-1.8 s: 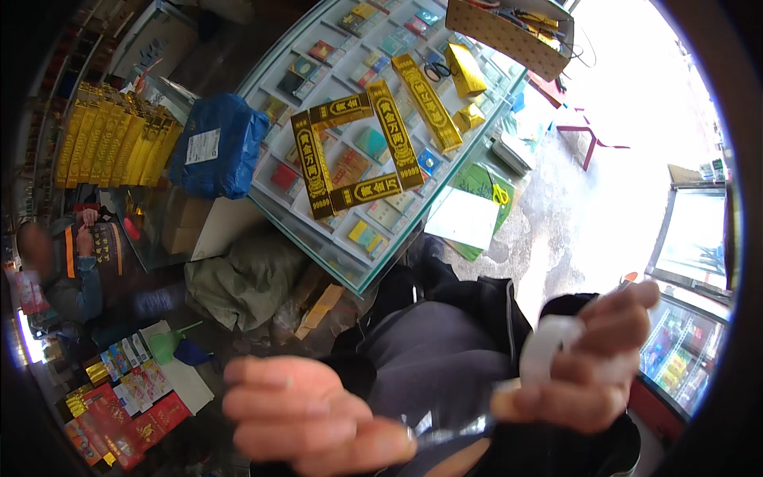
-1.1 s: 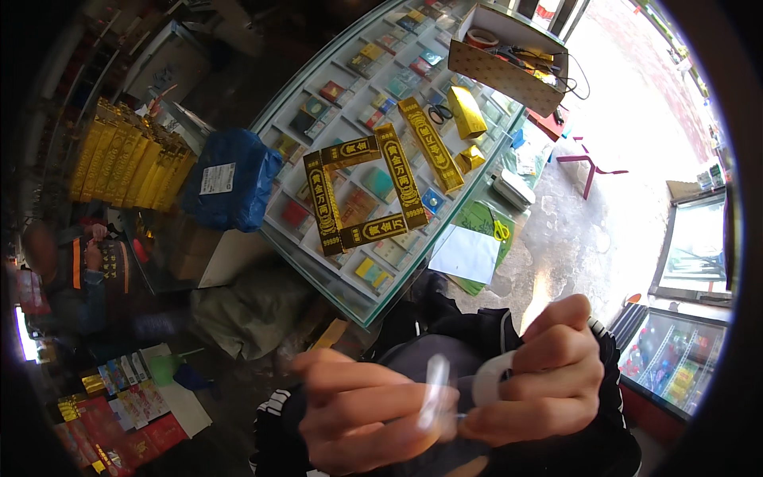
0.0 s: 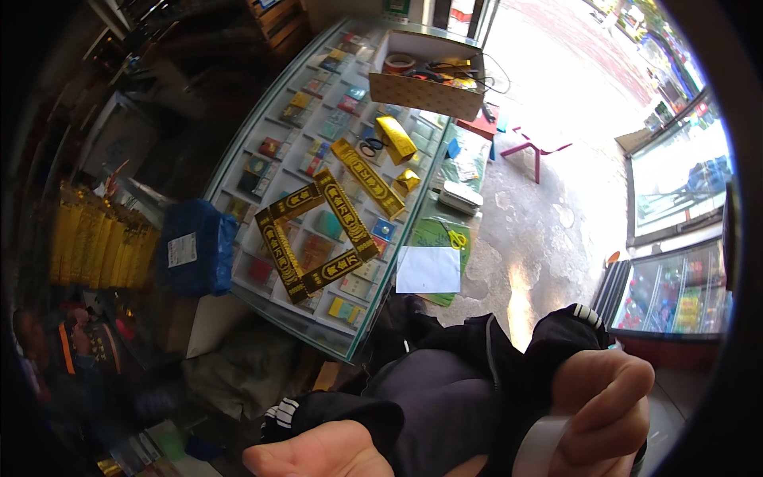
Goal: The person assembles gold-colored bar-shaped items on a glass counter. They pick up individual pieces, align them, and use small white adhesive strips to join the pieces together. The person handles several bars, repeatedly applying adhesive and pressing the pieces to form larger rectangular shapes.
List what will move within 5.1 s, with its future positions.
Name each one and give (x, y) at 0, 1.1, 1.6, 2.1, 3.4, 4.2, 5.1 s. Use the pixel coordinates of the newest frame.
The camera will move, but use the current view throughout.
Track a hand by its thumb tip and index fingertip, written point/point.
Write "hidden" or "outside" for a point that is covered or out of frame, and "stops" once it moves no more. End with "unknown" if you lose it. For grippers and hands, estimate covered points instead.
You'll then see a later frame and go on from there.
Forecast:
roll of clear tape: (542, 448) (381, 229) stops
strip of clear tape: hidden (359, 257) (379, 220) hidden hidden hidden (380, 201)
right hand: outside (389, 263)/(368, 251) (385, 232)/(383, 226) (378, 245)/(378, 221) (379, 249)/(371, 221) (374, 245)/(375, 219) (373, 246)/(377, 209)

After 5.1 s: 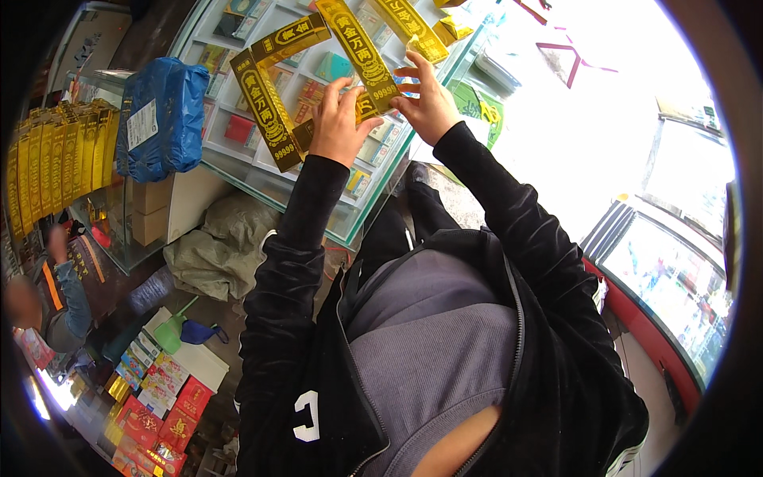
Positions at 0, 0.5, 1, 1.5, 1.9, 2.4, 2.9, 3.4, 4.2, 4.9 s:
strip of clear tape: (411, 45) hidden hidden hidden hidden hidden (389, 107) (383, 108) stops
left hand: (379, 122)/(361, 86) (379, 119)/(362, 72) stops
right hand: (393, 100)/(406, 55) (396, 107)/(388, 89) (393, 105)/(387, 103) (391, 105)/(386, 105) (387, 100)/(387, 97) (400, 95)/(394, 94) (396, 126)/(382, 103) (391, 130)/(379, 105) (392, 129)/(382, 115) (388, 116)/(382, 118)

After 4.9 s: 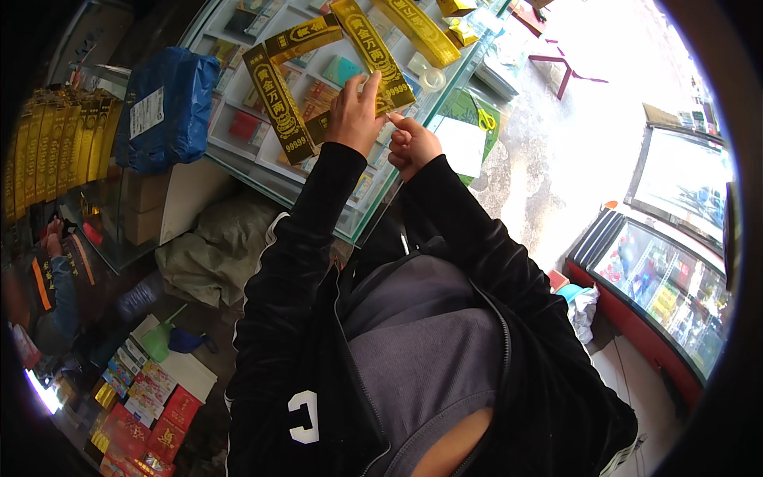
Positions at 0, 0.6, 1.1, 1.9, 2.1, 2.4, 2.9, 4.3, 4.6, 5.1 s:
strip of clear tape: (390, 114) (397, 114) (387, 109) (386, 99) (387, 101) (387, 105) (385, 99) (382, 97) (382, 95) (380, 90)
left hand: (383, 116)/(377, 72) (388, 117)/(377, 72) (384, 114)/(377, 73) (382, 113)/(376, 72) (383, 114)/(377, 73) (382, 114)/(377, 73) (385, 114)/(377, 72) (388, 91)/(376, 74) stops
right hand: (396, 117)/(390, 119) (405, 112)/(397, 98) (392, 123)/(384, 104) (407, 97)/(383, 99) (408, 102)/(387, 103) (407, 114)/(391, 108) (397, 117)/(387, 99) (400, 121)/(388, 105) (402, 128)/(388, 109) (401, 153)/(385, 146)

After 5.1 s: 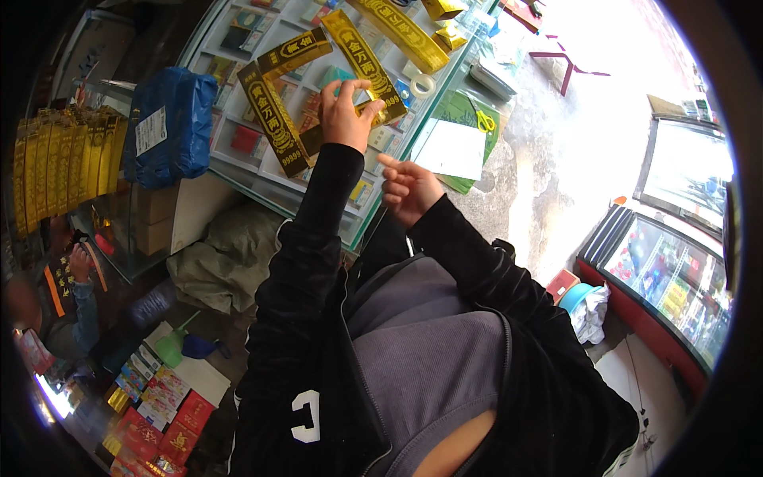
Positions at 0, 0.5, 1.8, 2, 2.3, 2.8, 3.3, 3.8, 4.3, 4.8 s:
long gold paper bar: (365, 64) (365, 64) (365, 64) (363, 67) (411, 74) (419, 110) (465, 153) (480, 143) (465, 138) (459, 90)
short gold paper bar: (337, 129) (337, 126) (340, 120) (342, 126) (372, 153) (397, 219) (411, 258) (403, 237) (409, 207) (351, 192)
strip of clear tape: (372, 99) hidden hidden hidden hidden (431, 145) (468, 195) (473, 186) (440, 202) (418, 120)
left hand: (381, 105)/(364, 86) (386, 126)/(364, 85) (371, 119)/(314, 70) (381, 136)/(350, 77) (420, 117)/(372, 56) (470, 187)/(375, 87) (499, 274)/(402, 108) (514, 283)/(386, 96) (474, 277)/(432, 136) (398, 230)/(351, 122)
right hand: (395, 161)/(380, 154) (433, 104)/(424, 99) (413, 85)/(414, 73) (400, 111)/(402, 70) (452, 82)/(433, 13) (460, 104)/(399, 36) (523, 164)/(447, 23) (538, 166)/(469, 5) (519, 91)/(404, 9) outside

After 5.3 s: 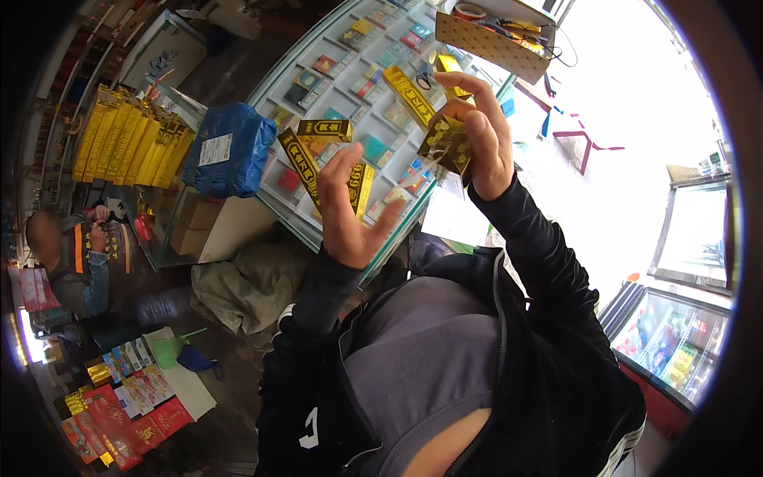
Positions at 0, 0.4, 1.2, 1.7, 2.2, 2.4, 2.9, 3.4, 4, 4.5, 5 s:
long gold paper bar: (447, 144) (430, 177) (382, 227) (408, 196) (390, 206) (393, 209) (394, 215) (412, 214) (441, 207) (447, 212) (447, 216)
strip of clear tape: (434, 156) (408, 189) hidden hidden hidden hidden hidden hidden hidden hidden hidden
left hand: (402, 202)/(357, 155) (400, 194)/(395, 192) (249, 180)/(259, 182) (214, 289)/(233, 296) (233, 281)/(235, 271) (227, 277)/(240, 275) (213, 269)/(241, 280) (192, 275)/(225, 283) (222, 257)/(228, 247) (215, 249)/(209, 240) (220, 248)/(218, 243)
right hand: (472, 114)/(445, 78) (443, 157)/(428, 97) (379, 208)/(357, 153) (418, 168)/(393, 154) (399, 171)/(382, 173) (401, 174)/(384, 176) (404, 185)/(391, 189) (421, 186)/(407, 188) (462, 181)/(435, 165) (466, 185)/(439, 182) (465, 191)/(439, 186)

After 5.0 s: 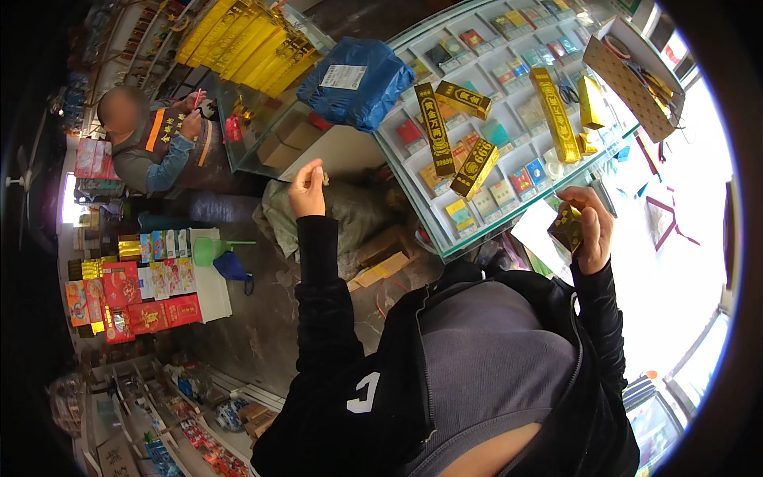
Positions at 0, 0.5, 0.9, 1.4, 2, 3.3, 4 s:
long gold paper bar: (568, 227) (573, 229) (574, 224) (599, 226) (598, 233) (612, 247) (605, 255)
short gold paper bar: (475, 168) (475, 168) (477, 154) (511, 183) (532, 246) (549, 281) (583, 305)
left hand: (318, 170)/(316, 165) (318, 164)/(319, 167) (489, 162)/(467, 146) (508, 195)/(496, 163) (541, 267)/(541, 227) (544, 308)/(546, 254) (597, 331)/(578, 292)
right hand: (589, 211)/(563, 197) (595, 210)/(569, 198) (598, 208)/(583, 169) (640, 216)/(621, 160) (663, 206)/(625, 154) (662, 275)/(649, 194) (667, 256)/(644, 191)

